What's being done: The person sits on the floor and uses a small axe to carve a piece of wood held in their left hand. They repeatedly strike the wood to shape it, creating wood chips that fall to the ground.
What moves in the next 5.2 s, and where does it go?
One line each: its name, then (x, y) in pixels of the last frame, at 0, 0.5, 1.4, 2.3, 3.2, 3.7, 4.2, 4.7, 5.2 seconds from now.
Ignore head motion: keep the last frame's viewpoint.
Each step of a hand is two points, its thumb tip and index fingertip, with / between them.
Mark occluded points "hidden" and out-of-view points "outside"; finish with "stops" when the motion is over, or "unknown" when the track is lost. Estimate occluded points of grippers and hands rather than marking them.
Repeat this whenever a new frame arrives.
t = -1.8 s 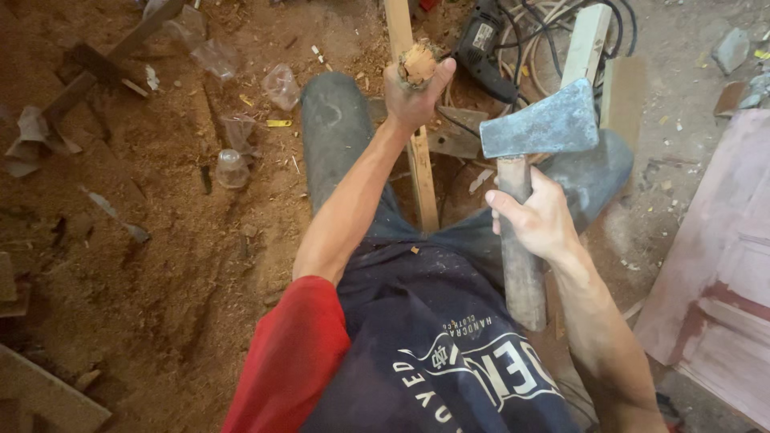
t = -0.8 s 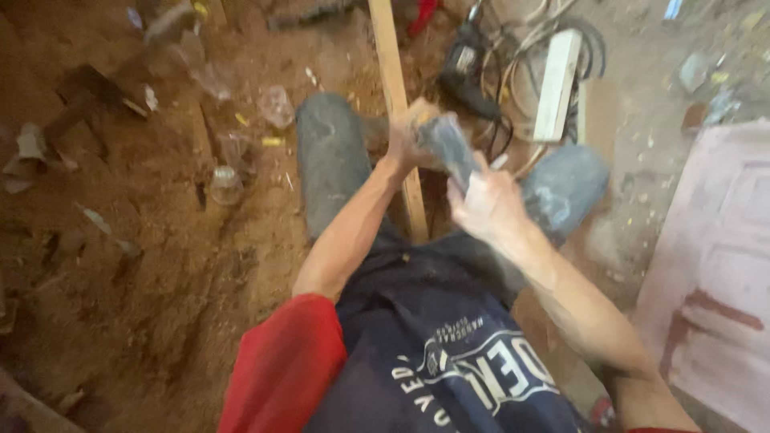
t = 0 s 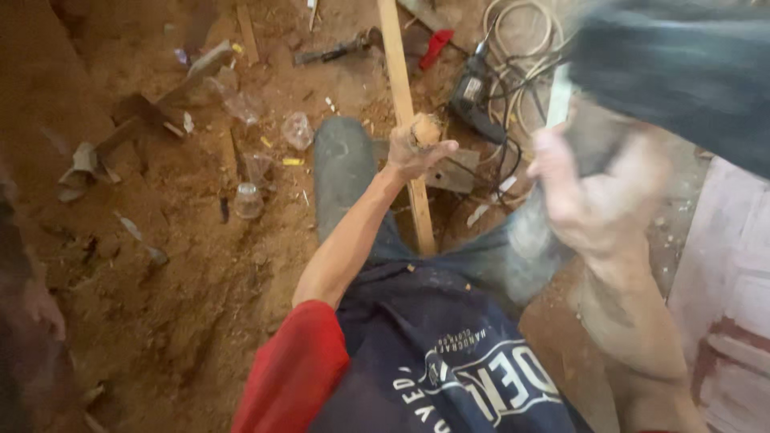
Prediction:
small axe with wooden handle: (602, 132) (572, 130) (469, 153) (454, 123) (491, 149) (457, 173) (457, 169) (458, 172) (629, 110)
chisel with frayed wooden handle: (421, 135) (420, 113) (417, 126) (413, 97) (421, 91) (410, 67) (406, 71) (387, 59) (422, 93)
left hand: (456, 135)/(430, 134) (447, 114)/(435, 117) (451, 140)/(428, 95) (449, 101)/(438, 97) (447, 102)/(438, 106) (415, 45)/(408, 45) (420, 35)/(420, 54) (413, 50)/(407, 64) (450, 89)/(440, 97)
right hand: (550, 142)/(563, 130) (519, 138)/(540, 135) (451, 167)/(465, 143) (439, 131)/(453, 110) (475, 170)/(477, 163) (443, 180)/(447, 183) (443, 178)/(445, 179) (446, 178)/(449, 178) (586, 129)/(593, 109)

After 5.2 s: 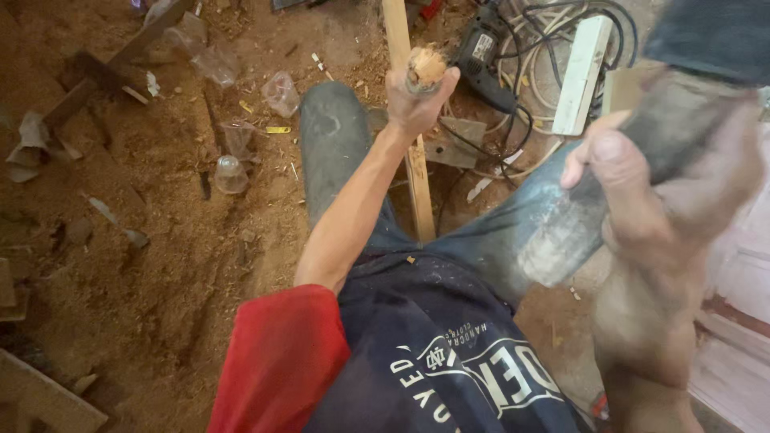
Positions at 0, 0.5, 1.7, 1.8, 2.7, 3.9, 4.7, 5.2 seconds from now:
small axe with wooden handle: (668, 126) (513, 113) (477, 143) (471, 140) (462, 143) (576, 206) (535, 233) (518, 198)
chisel with frayed wooden handle: (423, 72) (428, 75) (420, 25) (408, 26) (396, 14) (419, 134) (404, 120) (396, 48)
left hand: (455, 69)/(443, 77) (454, 88)/(446, 83) (440, 25)/(434, 26) (437, 19)/(431, 19) (428, 11)/(421, 32) (446, 127)/(432, 133) (462, 124)/(435, 114) (413, 49)/(415, 42)
right hand: (614, 145)/(624, 121) (479, 140)/(508, 98) (457, 150)/(462, 155) (456, 154)/(459, 159) (448, 154)/(454, 159) (517, 200)/(532, 190) (514, 242)/(519, 242) (496, 212)/(500, 210)

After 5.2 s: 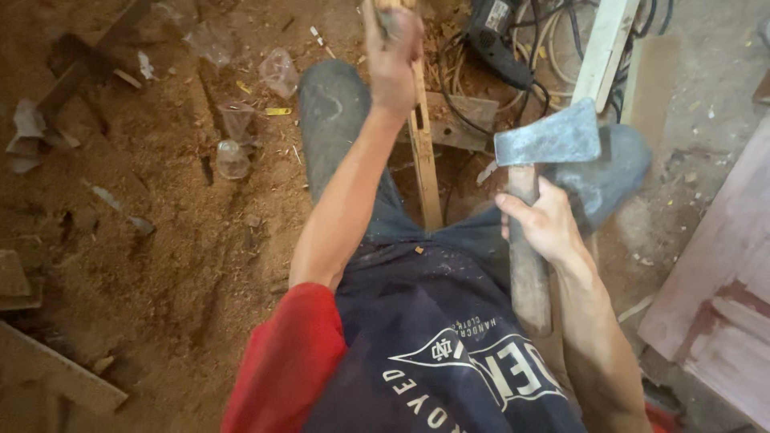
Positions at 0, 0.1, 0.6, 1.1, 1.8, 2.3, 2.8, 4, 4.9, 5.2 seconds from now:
small axe with wooden handle: (525, 183) (522, 179) (538, 183) (566, 178) (476, 143) (486, 129) (540, 128) (472, 138) (624, 144) (486, 173)
chisel with frayed wooden handle: (387, 17) (413, 36) (425, 51) (433, 84) (422, 77) (427, 78) (435, 68) (430, 74) (442, 86) (431, 130)
left hand: (406, 18)/(410, 8) (457, 41)/(428, 25) (459, 46)/(448, 56) (465, 78)/(452, 79) (459, 81)/(455, 66) (460, 81)/(454, 70) (452, 79)/(446, 77) (465, 114)/(447, 65) (466, 87)/(453, 78) (456, 83)/(443, 85)
right hand: (500, 199)/(505, 195) (497, 193)/(504, 190) (507, 200)/(514, 190) (525, 195)/(540, 178) (456, 146)/(468, 93) (474, 127)/(491, 116) (466, 134)/(492, 75) (452, 143)/(463, 109) (502, 136)/(508, 161) (465, 189)/(490, 165)

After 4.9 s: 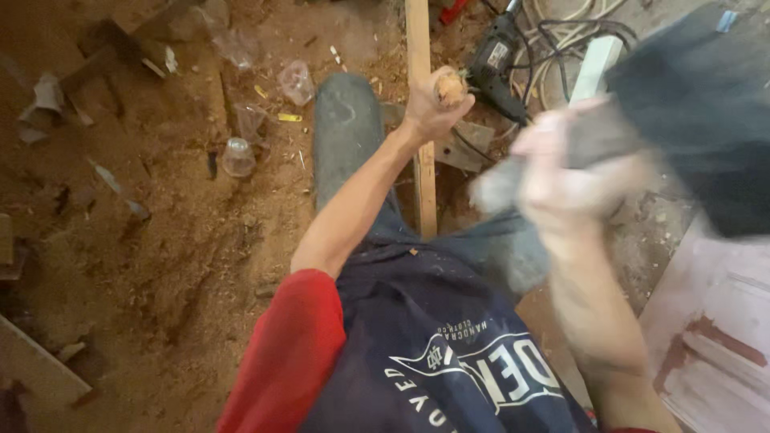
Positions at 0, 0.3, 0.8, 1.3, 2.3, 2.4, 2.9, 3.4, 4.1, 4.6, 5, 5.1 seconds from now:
small axe with wooden handle: (614, 135) (487, 164) (519, 143) (499, 171) (535, 182) (534, 183) (530, 181) (481, 165) (534, 135) (521, 131) (545, 136) (477, 135)
chisel with frayed wooden handle: (449, 91) (435, 132) (444, 48) (414, 50) (429, 36) (430, 40) (430, 51) (447, 106) (433, 74) (436, 76) (443, 84) (436, 85)
left hand: (470, 94)/(459, 85) (461, 91)/(449, 92) (471, 17)/(460, 21) (440, 0)/(434, 16) (459, 36)/(450, 34) (460, 40)/(452, 38) (459, 50)/(450, 48) (482, 110)/(470, 90) (453, 77)/(446, 65) (463, 94)/(449, 79) (467, 92)/(453, 80) (462, 95)/(458, 86)
right hand: (507, 124)/(510, 150) (467, 178)/(492, 157) (493, 151)/(495, 155) (479, 176)/(481, 179) (508, 193)/(512, 196) (507, 195)/(510, 197) (499, 193)/(504, 195) (463, 164)/(482, 153) (478, 143)/(486, 116) (476, 129)/(483, 128) (490, 134)/(499, 129) (456, 144)/(467, 118)

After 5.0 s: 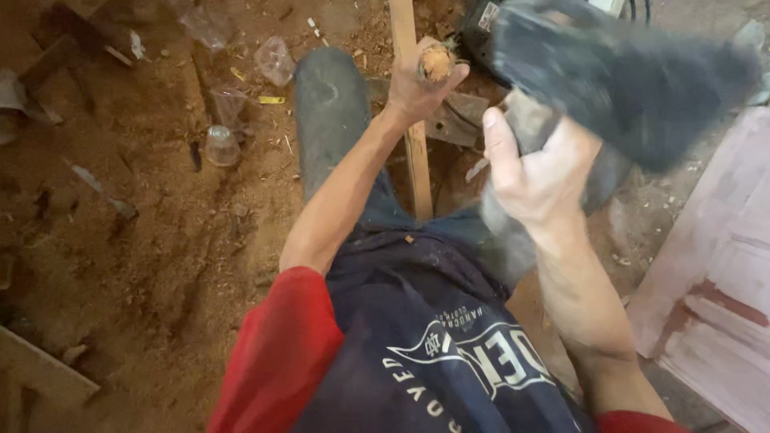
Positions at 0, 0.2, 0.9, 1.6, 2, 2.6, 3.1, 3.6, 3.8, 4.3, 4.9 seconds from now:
small axe with wooden handle: (541, 123) (470, 124) (487, 164) (496, 156) (544, 151) (517, 141) (474, 144) (475, 107) (472, 112) (468, 135) (551, 101)
chisel with frayed wooden handle: (434, 66) (426, 69) (407, 20) (416, 32) (423, 42) (443, 86) (432, 107) (419, 73) (420, 88) (421, 121) (429, 67)
left hand: (460, 73)/(444, 61) (454, 78)/(450, 68) (438, 2)/(434, 14) unknown
right hand: (483, 123)/(494, 116) (448, 134)/(460, 106) (468, 162)/(474, 153) (475, 166)/(478, 166) (509, 166)/(513, 165) (473, 145)/(482, 147) (457, 152)/(479, 155) (450, 115)/(461, 96) (456, 137)/(475, 111) (451, 149)/(457, 140) (485, 121)/(494, 134)

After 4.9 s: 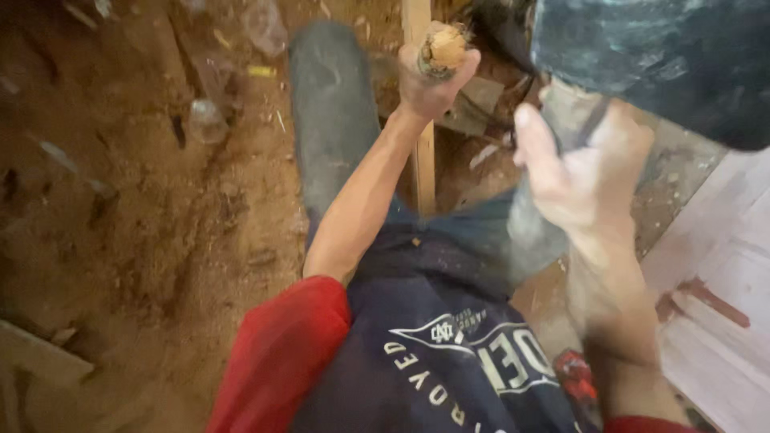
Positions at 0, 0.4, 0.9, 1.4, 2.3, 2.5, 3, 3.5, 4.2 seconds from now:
small axe with wooden handle: (577, 108) (502, 105) (475, 115) (474, 118) (480, 130) (549, 131) (634, 131) (542, 128) (485, 139)
chisel with frayed wooden handle: (442, 54) (422, 17) (424, 34) (426, 51) (426, 74) (440, 72) (439, 55) (443, 54) (436, 63)
left hand: (462, 62)/(453, 62) (451, 33)/(444, 32) unknown
right hand: (504, 125)/(512, 137) (490, 136)/(503, 121) (463, 124)/(467, 134) (462, 123)/(467, 130) (460, 150)/(487, 108) (512, 145)/(555, 92) (547, 167)/(581, 110) (517, 157)/(548, 99) (468, 147)/(472, 135)

